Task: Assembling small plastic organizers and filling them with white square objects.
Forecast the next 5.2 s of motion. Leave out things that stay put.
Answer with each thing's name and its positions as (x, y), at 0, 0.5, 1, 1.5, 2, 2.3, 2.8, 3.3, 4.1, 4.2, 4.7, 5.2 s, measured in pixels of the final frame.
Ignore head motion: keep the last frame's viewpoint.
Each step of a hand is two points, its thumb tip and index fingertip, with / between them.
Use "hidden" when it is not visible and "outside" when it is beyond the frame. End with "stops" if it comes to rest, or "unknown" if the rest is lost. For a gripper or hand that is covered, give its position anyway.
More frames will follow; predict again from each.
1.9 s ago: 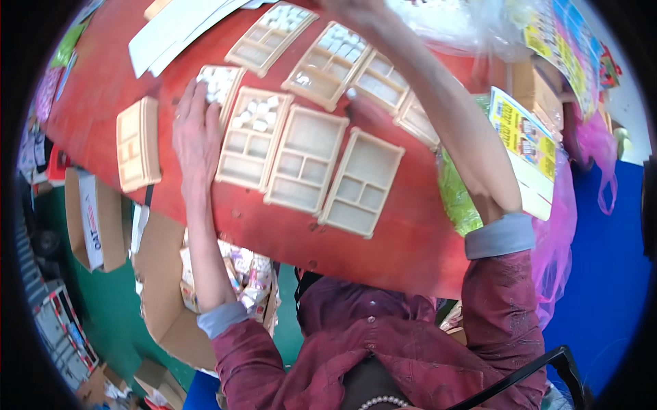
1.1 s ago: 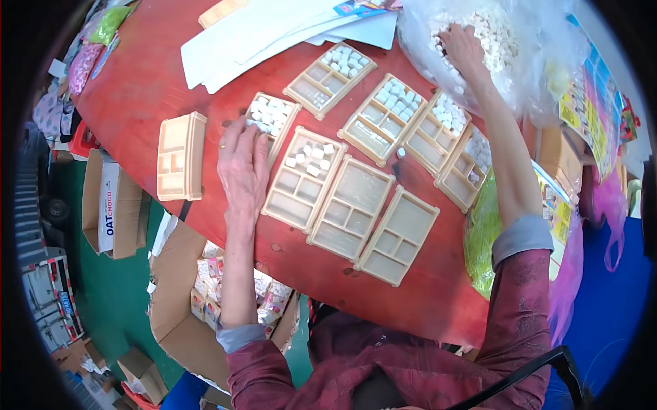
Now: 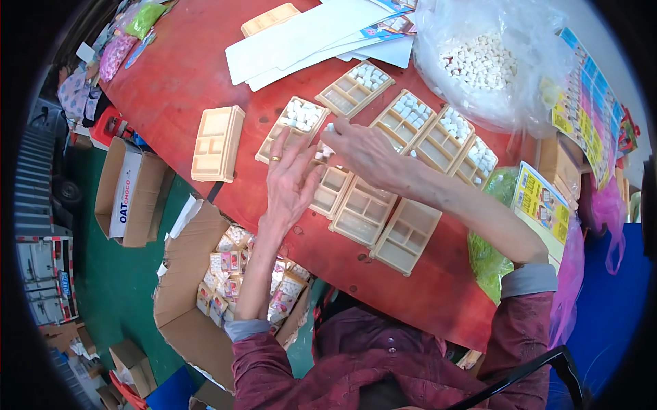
handful of white cubes: (333, 143) (331, 149) (342, 154) (341, 152) (340, 151) (347, 150) (353, 146) stops
handful of white cubes: hidden hidden hidden hidden hidden hidden hidden hidden hidden hidden (479, 80) (500, 69)
left hand: (317, 167)/(315, 148) (322, 169)/(321, 146) (341, 176)/(335, 145) (337, 176)/(327, 140) (342, 177)/(335, 142) (345, 179)/(338, 143) (350, 189)/(347, 152) (343, 181)/(341, 149) (370, 181)/(377, 169) (382, 195)/(396, 165) (374, 198)/(381, 165) (380, 208)/(383, 186)
right hand: (337, 153)/(329, 139) (336, 165)/(341, 142) (336, 134)/(337, 135) (333, 134)/(335, 132) (349, 157)/(352, 154) (355, 151)/(359, 146) (367, 184)/(367, 177) (415, 150)/(411, 144) (398, 171)/(394, 168) (422, 127)/(418, 122) (469, 85)/(470, 76) (491, 57)/(497, 56)

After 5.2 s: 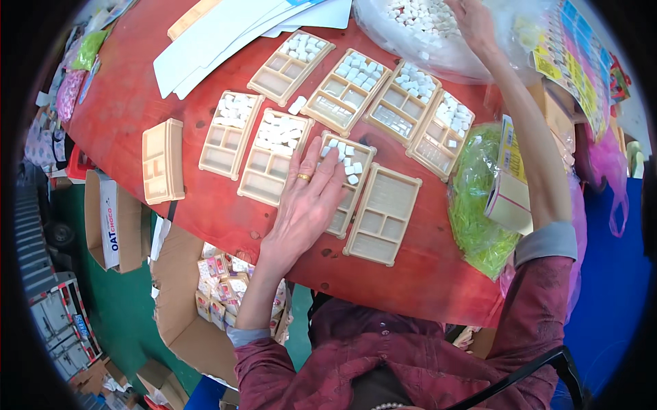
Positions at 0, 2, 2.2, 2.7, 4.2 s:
handful of white cubes: (463, 12) (341, 159) stops
left hand: (340, 192)/(338, 168) (325, 176)/(324, 159) (324, 176)/(323, 160) (328, 176)/(329, 158) (340, 186)/(345, 154)
right hand: outside (350, 158)/(354, 149) (339, 155)/(341, 147) (338, 142)/(346, 140) (373, 175)/(379, 169)

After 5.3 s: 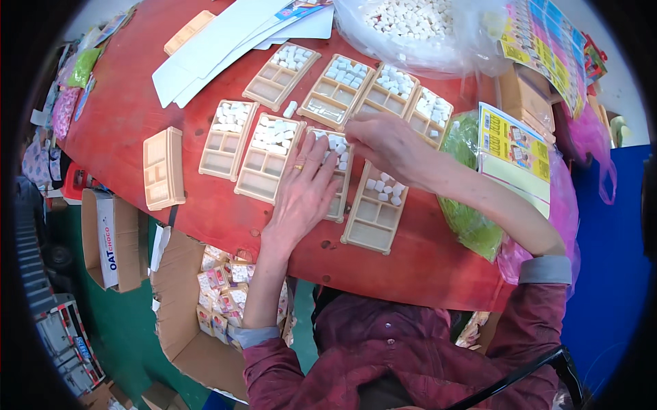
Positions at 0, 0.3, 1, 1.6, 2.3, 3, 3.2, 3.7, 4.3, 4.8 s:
beige plastic organizer tray: (377, 205) (377, 205) (377, 205) (377, 205) (377, 205) (377, 205) (377, 205) (375, 192) (383, 200) (382, 205)
handful of white cubes: hidden hidden (409, 36) (439, 29) (378, 161) (366, 158) (379, 166) (380, 169) (388, 176) (383, 175)
left hand: (335, 180)/(333, 155) (334, 177)/(334, 153) (383, 218)/(384, 183) (377, 214)/(385, 194) (371, 208)/(378, 194) (363, 197)/(367, 180) (361, 196)/(366, 180) (368, 192)/(370, 171) (380, 211)/(383, 195) (374, 211)/(381, 197)
right hand: (359, 149)/(359, 140) (387, 177)/(385, 167) (417, 27)/(417, 19) (434, 6)/(432, 2) (379, 164)/(368, 145) (382, 172)/(375, 155) (388, 158)/(375, 140) (385, 162)/(378, 152) (415, 164)/(411, 152) (390, 188)/(388, 176)

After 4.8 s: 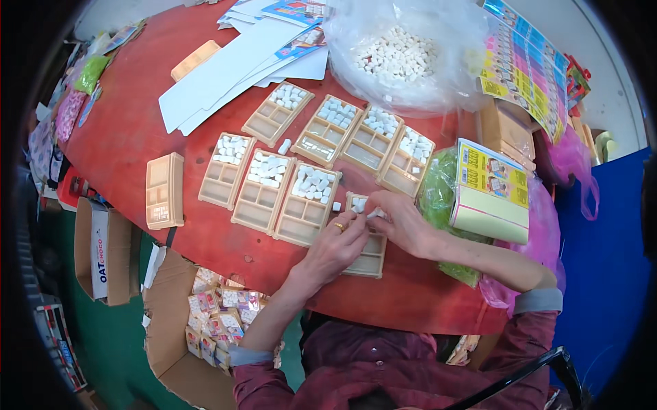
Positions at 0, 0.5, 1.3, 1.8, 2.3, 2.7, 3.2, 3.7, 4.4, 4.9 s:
short row of white cubes: (284, 147) (284, 147) (284, 147) (284, 147) (284, 147) (284, 147) (284, 147) (284, 147) (271, 135) (304, 154)
left hand: (357, 242)/(364, 229) (346, 234)/(353, 222) (336, 225)/(340, 214) (322, 214)/(322, 204) (333, 213)/(333, 206) (343, 220)/(344, 212) (342, 222)/(344, 213) (347, 224)/(351, 210) (276, 153)/(279, 151) (289, 150)/(289, 149)
right hand: (372, 220)/(370, 209) (378, 158)/(378, 151) (421, 165)/(419, 164) (420, 169)/(422, 169) (394, 211)/(395, 212) (408, 183)/(408, 180) (423, 150)/(423, 147) (421, 154)/(421, 151) (398, 170)/(397, 167) (393, 206)/(392, 199)

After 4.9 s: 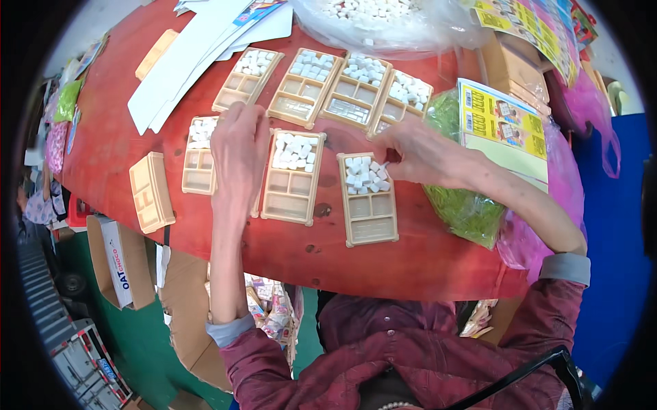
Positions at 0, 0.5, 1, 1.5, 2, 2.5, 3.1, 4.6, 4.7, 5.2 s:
short row of white cubes: (282, 120) (325, 137) (369, 156) hidden hidden hidden hidden hidden hidden hidden
left hand: (263, 120)/(263, 118) (367, 184)/(368, 177) (368, 176)/(368, 173) (367, 176)/(368, 172) (364, 183)/(363, 176) (308, 55)/(307, 48) (306, 58)/(307, 51) (236, 61)/(235, 55) (237, 61)/(236, 55) (231, 63)/(231, 57)
right hand: (393, 165)/(391, 156) (388, 165)/(385, 160) (387, 171)/(388, 167) (329, 56)/(337, 54) (326, 52)/(329, 54) (332, 46)/(336, 46) (322, 52)/(318, 51) (318, 56)/(325, 58) (317, 56)/(324, 58) (318, 49)/(321, 49)

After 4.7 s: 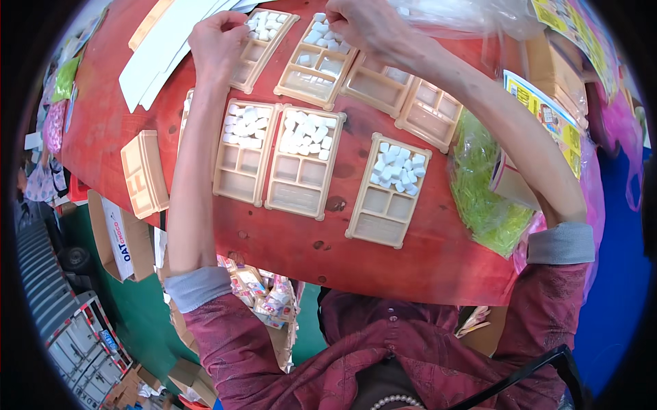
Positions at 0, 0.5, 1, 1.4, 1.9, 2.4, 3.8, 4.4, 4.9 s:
left hand: (240, 26)/(239, 19) (233, 29)/(234, 21) (243, 30)/(248, 29) (238, 27)/(244, 26) (235, 28)/(243, 26) (209, 52)/(209, 44) (187, 113)/(185, 107) (190, 113)/(189, 105) (347, 95)/(348, 75)
right hand: (337, 22)/(345, 24) (339, 13)/(342, 14) (336, 26)/(339, 27) (335, 21)/(336, 23) (336, 18)/(337, 20) (317, 29)/(319, 29) (215, 95)/(212, 91) (193, 105)/(190, 102) (412, 29)/(402, 28)

